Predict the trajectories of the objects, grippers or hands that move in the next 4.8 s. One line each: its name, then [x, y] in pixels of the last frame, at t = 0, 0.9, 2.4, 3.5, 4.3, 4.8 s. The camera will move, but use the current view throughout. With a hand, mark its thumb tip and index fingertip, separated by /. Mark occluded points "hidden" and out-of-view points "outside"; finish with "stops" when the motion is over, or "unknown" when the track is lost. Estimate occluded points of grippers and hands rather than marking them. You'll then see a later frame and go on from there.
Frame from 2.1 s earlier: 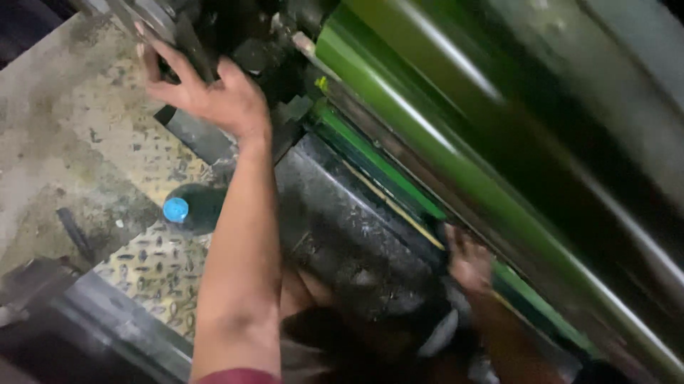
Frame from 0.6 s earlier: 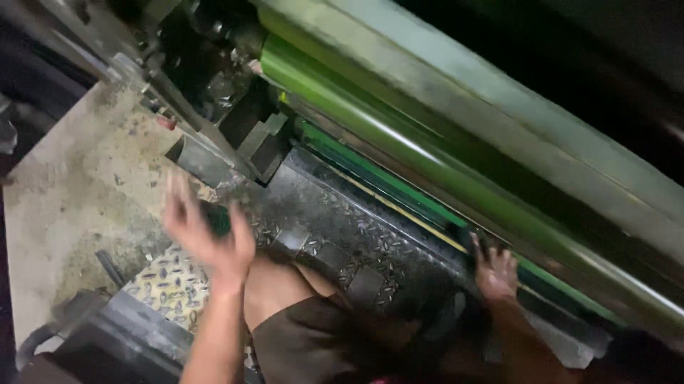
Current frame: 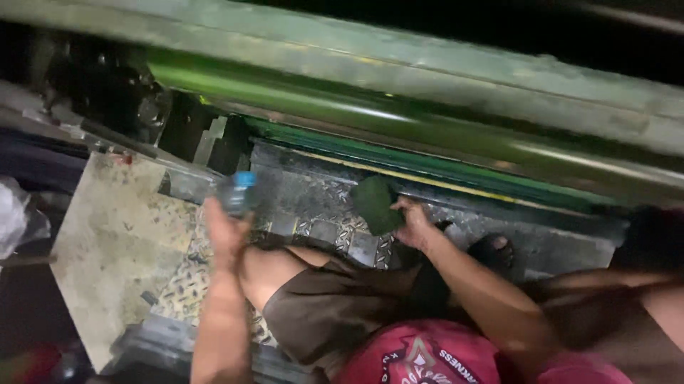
plastic bottle with blue cap: [235, 198] [302, 215] [214, 225] [169, 227] stops
dark green sponge: [377, 205] [382, 222] [343, 185] [271, 133] [277, 135] [455, 159]
left hand: [251, 212]/[221, 191] [327, 216]/[335, 206] [216, 209]/[172, 229] [122, 133]/[59, 142] [125, 134]/[64, 151] [126, 135]/[64, 150]
right hand: [389, 207]/[388, 202] [386, 215]/[382, 220] [332, 171]/[352, 171] [280, 150]/[264, 129] [294, 160]/[277, 130] [428, 164]/[435, 149]

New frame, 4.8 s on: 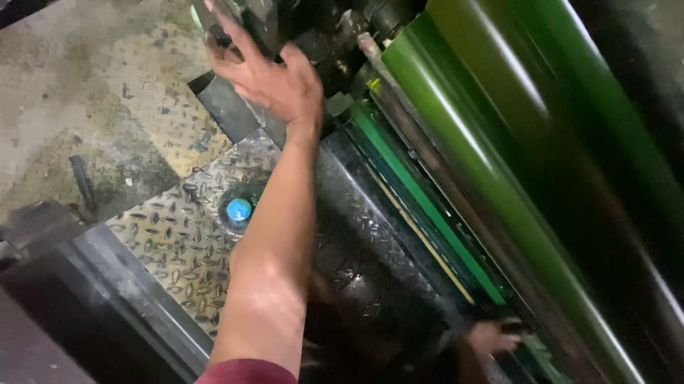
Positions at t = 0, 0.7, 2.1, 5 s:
dark green sponge: [504, 323] [491, 303] [386, 173] [416, 194]
left hand: [281, 56]/[208, 16] [288, 54]/[224, 17] [287, 56]/[225, 16] [270, 51]/[218, 23]
right hand: [475, 303]/[490, 297] [467, 284]/[472, 281] [388, 192]/[389, 160] [391, 208]/[417, 188]

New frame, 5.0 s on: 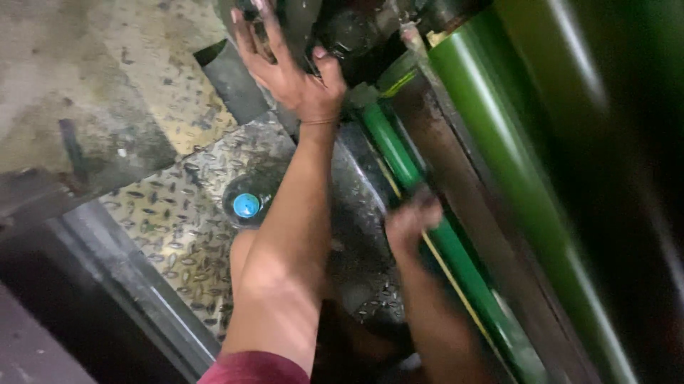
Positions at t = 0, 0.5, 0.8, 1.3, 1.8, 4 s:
dark green sponge: [422, 199] [399, 159] [398, 166] [431, 221] [451, 250] [391, 139]
left hand: [314, 48]/[261, 9] [318, 44]/[264, 9] [325, 58]/[270, 10] [319, 41]/[266, 1] [326, 46]/[271, 1] [305, 38]/outside
right hand: [394, 210]/[425, 193] [382, 177]/[397, 142] [381, 184]/[399, 145] [412, 231]/[433, 224] [443, 265]/[455, 250] [388, 151]/[388, 139]

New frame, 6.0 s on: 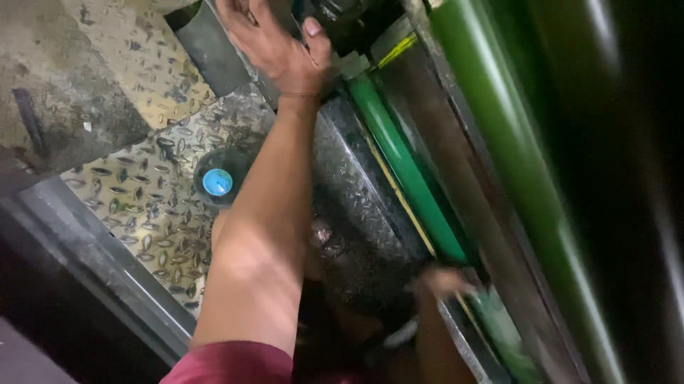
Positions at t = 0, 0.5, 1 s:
dark green sponge: [460, 273] [394, 160] [410, 178]
left hand: [309, 22]/outside [300, 35]/outside [301, 29]/outside
right hand: [453, 271]/[452, 272] [412, 182]/[399, 154] [400, 199]/[418, 173]

